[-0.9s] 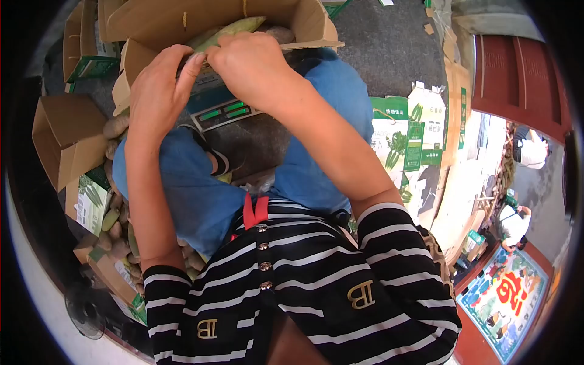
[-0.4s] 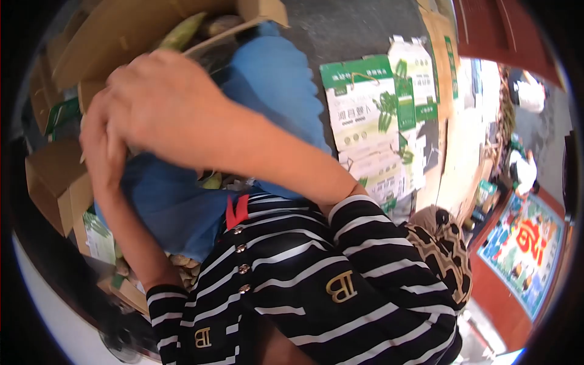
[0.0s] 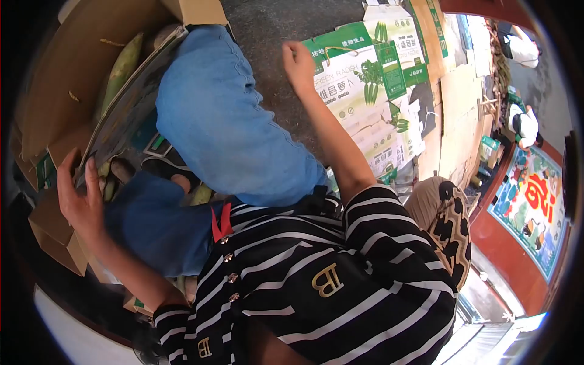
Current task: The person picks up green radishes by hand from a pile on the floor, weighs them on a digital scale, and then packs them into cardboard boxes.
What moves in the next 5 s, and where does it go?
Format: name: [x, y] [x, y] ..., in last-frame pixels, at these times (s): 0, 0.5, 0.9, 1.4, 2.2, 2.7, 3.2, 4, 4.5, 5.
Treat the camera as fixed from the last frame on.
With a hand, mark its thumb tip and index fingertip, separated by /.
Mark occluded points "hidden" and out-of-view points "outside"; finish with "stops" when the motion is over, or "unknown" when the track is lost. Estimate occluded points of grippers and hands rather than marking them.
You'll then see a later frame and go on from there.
empty green-and-white cardboard box: hidden hidden hidden hidden [455, 305] [455, 305] [455, 305] [395, 40] [382, 26] outside
open cardboard box containing radishes: [109, 87] [115, 76] [119, 71] [118, 71] [122, 75] [107, 88] [93, 109] [93, 113] [94, 103] [84, 107]
left hand: [86, 159]/[73, 151] [81, 156]/[71, 146] [78, 157]/[69, 143] [79, 167]/[68, 149] [77, 156]/[67, 146] [83, 149]/[68, 137] [91, 160]/[83, 148] [89, 165]/[79, 158] stops
right hand: [284, 46]/[287, 44] [306, 83]/[317, 69] [307, 79]/[319, 64] [317, 77]/[321, 65] [307, 76]/[308, 68] [283, 75]/[286, 71] [240, 139]/[244, 94] [380, 107]/[408, 85] [373, 79]/[379, 73] [341, 23]/[354, 28]

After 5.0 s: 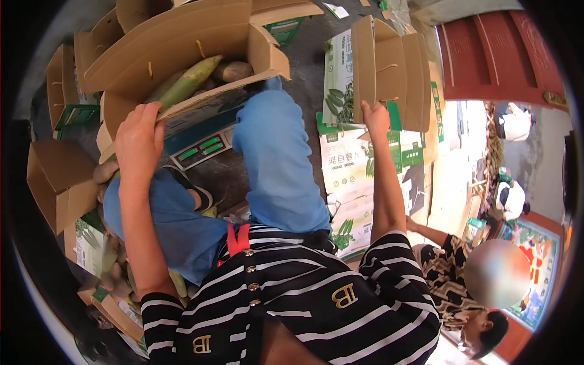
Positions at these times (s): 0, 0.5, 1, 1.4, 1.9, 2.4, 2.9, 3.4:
empty green-and-white cardboard box: [376, 78] [338, 28] [327, 38] [166, 160] stops
open cardboard box containing radishes: [187, 78] [166, 83] [144, 114] [148, 107] [151, 94] [150, 94] [152, 90] [152, 96]
left hand: [159, 121]/[158, 106] [157, 125]/[157, 107] [168, 121]/[165, 116] [181, 113]/[177, 103] [181, 108]/[179, 97] [181, 104]/[179, 93] [187, 100]/[184, 85] [108, 225]/[100, 223]
right hand: [362, 102]/[370, 108] [330, 47]/[342, 50] [341, 39]/[347, 28] [172, 83]/[173, 64] [205, 93]/[194, 85] [205, 92]/[191, 84] [206, 91]/[194, 82] [186, 101]/[185, 89]

